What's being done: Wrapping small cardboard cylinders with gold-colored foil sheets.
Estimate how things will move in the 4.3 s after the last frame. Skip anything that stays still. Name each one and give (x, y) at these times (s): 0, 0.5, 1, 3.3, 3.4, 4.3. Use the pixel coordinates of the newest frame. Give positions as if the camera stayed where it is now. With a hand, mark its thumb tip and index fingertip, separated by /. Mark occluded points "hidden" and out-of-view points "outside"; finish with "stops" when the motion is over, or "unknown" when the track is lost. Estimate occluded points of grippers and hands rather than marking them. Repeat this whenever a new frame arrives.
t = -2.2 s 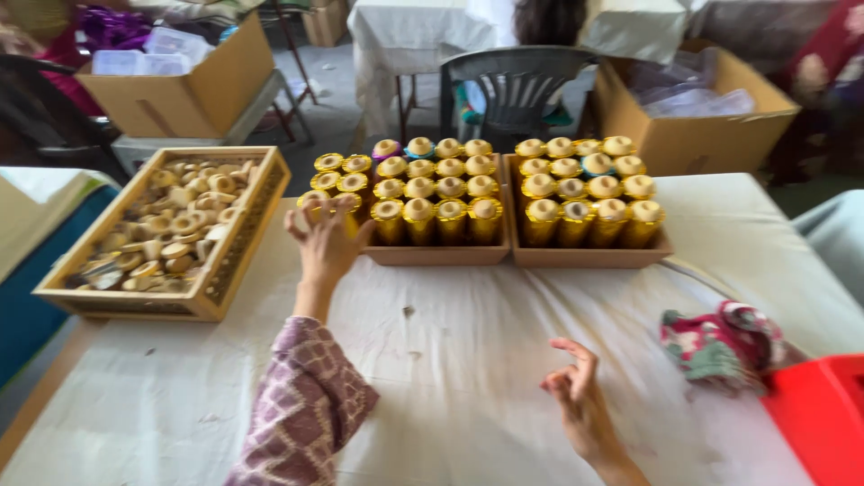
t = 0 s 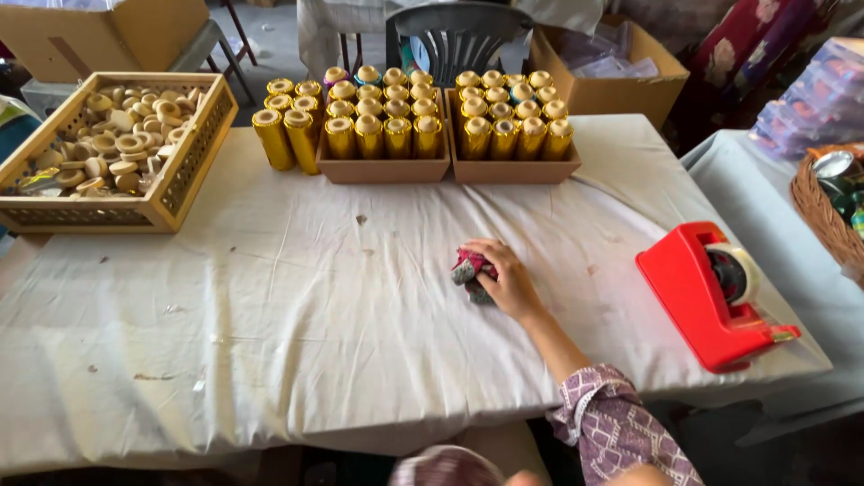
pink and grey patterned cloth: (473, 273) (477, 272) (430, 262) hidden (467, 253) (497, 223)
plain cardboard cylinder: hidden hidden hidden outside outside (468, 236)
right hand: (481, 272)/(467, 247) (482, 270)/(468, 246) (433, 260)/(424, 239) unknown

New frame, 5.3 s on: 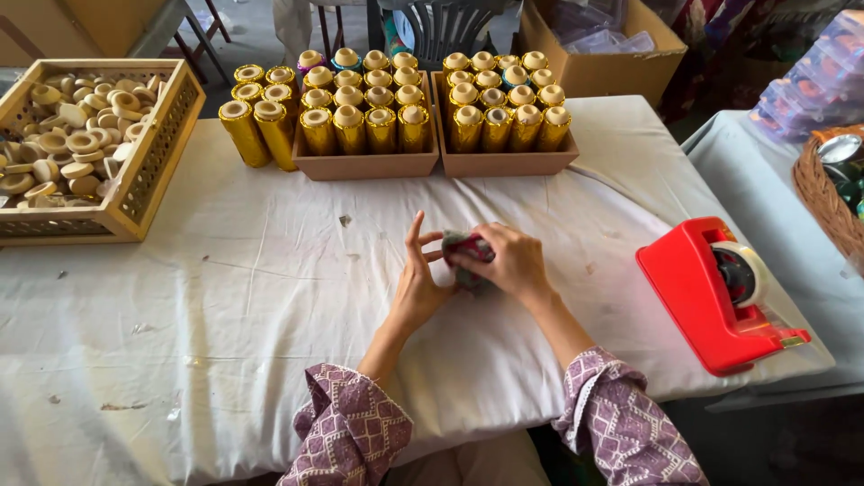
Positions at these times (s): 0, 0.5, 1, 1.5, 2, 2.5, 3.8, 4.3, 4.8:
pink and grey patterned cloth: (466, 257) (538, 220) (502, 235) (453, 259) (524, 222) (523, 225) (507, 231) (477, 248) (459, 274)
plain cardboard cylinder: (462, 266) (488, 260) (480, 265) (486, 266) (492, 268) (472, 254) (479, 266) (471, 273) (473, 270)
left hand: (465, 289)/(419, 216) (470, 285)/(433, 224) (467, 283)/(439, 234) (459, 286)/(421, 223) (486, 292)/(449, 248) (472, 267)/(429, 231) (463, 280)/(444, 251) (469, 294)/(440, 248) (457, 296)/(450, 254)
right hand: (452, 259)/(475, 231) (544, 203)/(536, 202) (492, 222)/(502, 222) (452, 272)/(460, 237) (522, 207)/(513, 214) (558, 207)/(532, 193) (508, 212)/(517, 220) (467, 237)/(486, 228) (460, 265)/(470, 233)

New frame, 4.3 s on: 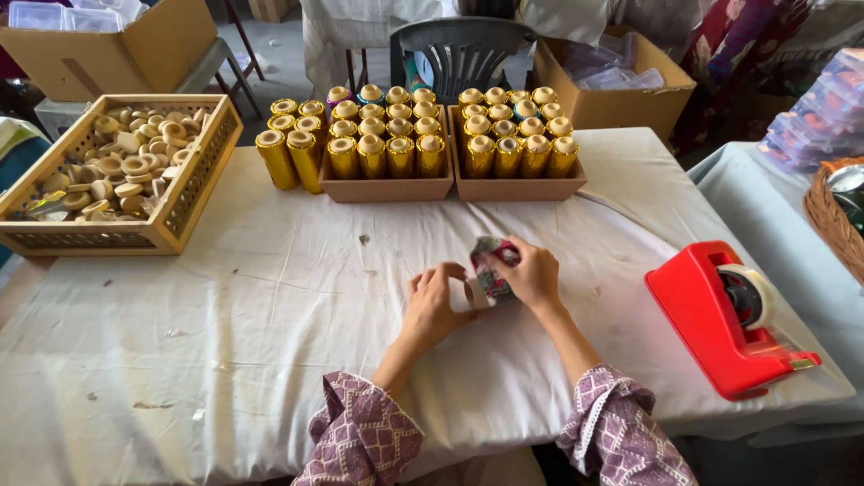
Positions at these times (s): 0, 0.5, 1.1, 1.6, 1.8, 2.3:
pink and grey patterned cloth: (493, 267) (474, 289) (520, 260) (511, 271) (518, 260) (506, 275)
right hand: (483, 256)/(501, 248) (475, 281)/(485, 251) (512, 244)/(532, 238) (498, 258)/(516, 249) (511, 248)/(530, 243) (498, 262)/(512, 250)

